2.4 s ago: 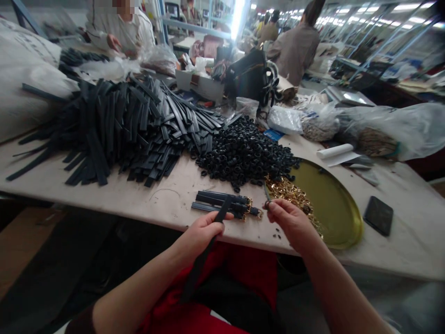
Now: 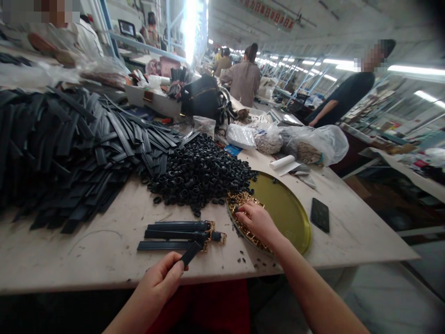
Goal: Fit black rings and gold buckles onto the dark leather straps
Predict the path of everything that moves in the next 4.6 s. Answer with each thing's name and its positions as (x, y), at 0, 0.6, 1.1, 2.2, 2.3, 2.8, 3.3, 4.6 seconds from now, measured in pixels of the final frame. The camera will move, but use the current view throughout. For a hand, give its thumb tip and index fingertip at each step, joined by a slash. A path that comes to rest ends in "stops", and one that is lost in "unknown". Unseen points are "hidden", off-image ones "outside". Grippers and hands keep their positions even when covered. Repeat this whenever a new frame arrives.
dark leather strap: (186, 258) (188, 274) (171, 290) (174, 294) (174, 294) (173, 305) (177, 301) (187, 304)
gold buckle: hidden (242, 198) (189, 297) (195, 299) (194, 299) (191, 315) (195, 305) (202, 285)
left hand: (186, 261)/(183, 272) (189, 279)/(186, 288) (185, 294)/(188, 293) (191, 299)/(186, 303) (190, 298)/(188, 301) (190, 312)/(188, 317) (194, 305)/(192, 315) (185, 313)/(194, 314)
right hand: (239, 213)/(239, 215) (242, 199)/(242, 202) (192, 294)/(199, 297) (197, 297)/(201, 301) (197, 299)/(199, 300) (200, 310)/(203, 314) (200, 299)/(195, 312) (203, 286)/(205, 272)

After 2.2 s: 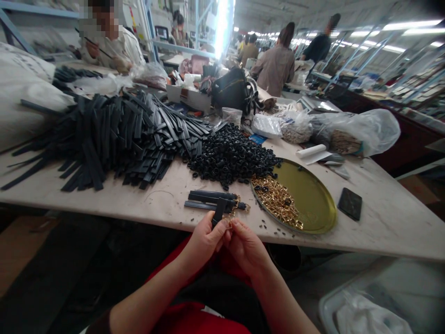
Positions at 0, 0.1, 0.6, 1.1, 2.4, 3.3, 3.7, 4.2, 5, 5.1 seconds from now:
dark leather strap: (217, 217) (217, 218) (216, 224) (218, 224) (223, 231) (224, 242) (227, 245) (229, 251) (227, 242) (229, 233)
gold buckle: (230, 224) (229, 225) (228, 231) (230, 228) (233, 222) (222, 240) (223, 244) (226, 254) (226, 241) (227, 231)
left hand: (229, 219)/(224, 225) (228, 220)/(225, 225) (228, 227)/(225, 233) (230, 226)/(228, 234) (222, 234)/(227, 239) (229, 247)/(225, 253) (230, 249)/(225, 258) (230, 256)/(225, 268) (232, 246)/(221, 255) (231, 238)/(225, 240)
right hand: (232, 222)/(234, 226) (231, 223)/(232, 227) (234, 227)/(235, 233) (233, 224)/(229, 233) (234, 221)/(235, 217) (235, 232)/(235, 237) (239, 233)/(236, 239) (233, 255)/(237, 245) (230, 246)/(233, 244) (232, 239)/(231, 238)

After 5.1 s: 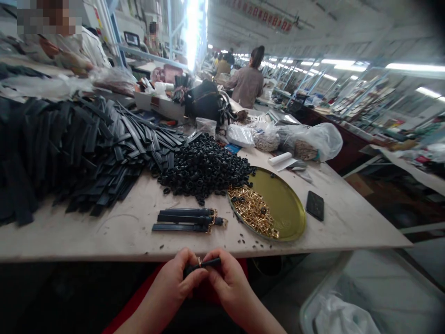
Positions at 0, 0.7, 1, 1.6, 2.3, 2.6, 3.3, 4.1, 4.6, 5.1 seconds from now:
dark leather strap: (202, 265) (208, 246) (209, 245) (195, 248) (182, 271) (184, 266) (195, 263) (191, 295) (195, 293) (186, 216)
gold buckle: (200, 263) hidden hidden hidden (192, 266) (197, 262) (203, 258) hidden hidden (194, 211)
small black ring: hidden hidden hidden (210, 234) (197, 266) (198, 269) (200, 262) hidden hidden hidden
left hand: (205, 271)/(198, 273) (209, 246)/(209, 251) (210, 245)/(209, 251) (204, 245)/(203, 253) (190, 270)/(190, 258) (191, 264)/(188, 261) (198, 267)/(198, 264) (193, 298)/(195, 293) (192, 307)/(200, 304) (195, 218)/(194, 210)
right hand: (205, 272)/(204, 271) (246, 202)/(243, 203) (236, 200)/(234, 200) (212, 234)/(213, 234) (212, 250)/(200, 263) (196, 265)/(193, 267) (203, 250)/(203, 249) (199, 287)/(197, 288) (205, 290)/(197, 283) (197, 214)/(196, 210)

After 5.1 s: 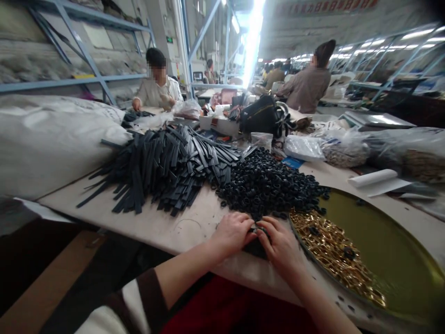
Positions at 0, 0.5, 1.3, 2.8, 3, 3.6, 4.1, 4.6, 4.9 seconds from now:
dark leather strap: (247, 233) (237, 231) stops
gold buckle: (255, 229) hidden hidden (273, 240) stops
dark leather strap: hidden hidden hidden (246, 262) (268, 251) (278, 306) (276, 261) (280, 240) (276, 239)
small black ring: hidden hidden hidden (284, 232) (284, 245) (288, 308) hidden hidden hidden
gold buckle: hidden hidden hidden hidden hidden hidden hidden (328, 229) (291, 244)
left hand: (257, 238)/(254, 228) (231, 208)/(231, 199) (217, 177)/(218, 180) (264, 234)/(272, 246) (277, 251)/(276, 264) (283, 322)/(284, 331) (277, 265)/(272, 277) (293, 246)/(287, 252) (292, 247)/(286, 250)
right hand: (260, 234)/(257, 228) (251, 247)/(251, 232) (253, 251)/(257, 230) (283, 231)/(287, 236) (289, 247)/(284, 240) (298, 325)/(291, 303) (330, 259)/(325, 258) (325, 232)/(326, 238) (297, 250)/(294, 251)

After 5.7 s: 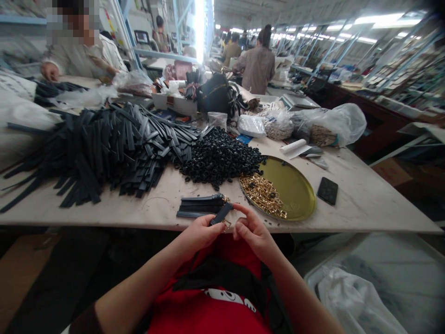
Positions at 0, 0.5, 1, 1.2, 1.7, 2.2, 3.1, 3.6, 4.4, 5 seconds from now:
dark leather strap: (218, 217) (216, 218) (223, 221) (221, 218) (223, 219) (223, 224) (210, 202) (211, 207) (211, 218) (212, 219)
gold buckle: (232, 220) (232, 216) (230, 213) (222, 215) (220, 221) (220, 222) hidden hidden hidden (220, 215)
small black ring: hidden hidden hidden hidden hidden hidden (230, 178) (223, 198) (217, 214) (219, 216)
left hand: (226, 225)/(225, 228) (218, 219)/(219, 228) (222, 218)/(226, 224) (221, 216)/(223, 220) (222, 218)/(219, 226) (223, 226)/(218, 227) (211, 195)/(212, 201) (214, 202)/(216, 207) (212, 219)/(216, 209) (216, 213)/(212, 214)
right hand: (236, 225)/(233, 206) (233, 216)/(233, 211) (231, 208)/(230, 207) (224, 212)/(223, 212) (228, 214)/(225, 218) (226, 222)/(226, 230) (230, 180)/(230, 181) (223, 197)/(226, 203) (225, 208)/(222, 212) (219, 212)/(219, 215)

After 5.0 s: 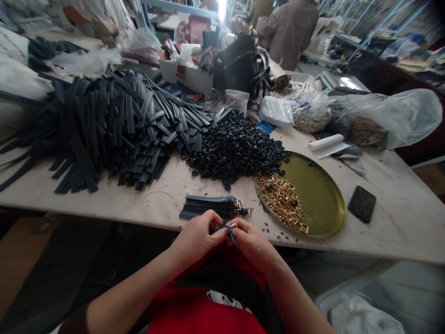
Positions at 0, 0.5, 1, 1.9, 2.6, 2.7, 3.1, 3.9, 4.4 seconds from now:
dark leather strap: (220, 229) (227, 244) (232, 258) (222, 227) (208, 195) stops
gold buckle: (230, 226) (245, 238) (249, 257) hidden hidden hidden (237, 203) stops
dark leather strap: hidden hidden hidden hidden hidden hidden (147, 181) (185, 245) (219, 233)
small black ring: hidden hidden hidden hidden hidden hidden hidden (227, 182) (224, 229)
left hand: (227, 230)/(222, 228) (231, 257)/(232, 245) (234, 281)/(239, 266) (224, 236)/(220, 241) (169, 142)/(166, 138) (164, 142)/(161, 142) (135, 158)/(129, 154) (209, 214)/(213, 211) (226, 236)/(221, 251)
right hand: (232, 232)/(230, 231) (233, 243)/(234, 238) (231, 266)/(233, 261) (227, 232)/(221, 223) (218, 207)/(220, 194) (222, 209)/(222, 197) (241, 193)/(238, 188) (226, 188)/(229, 189) (229, 234)/(225, 230)

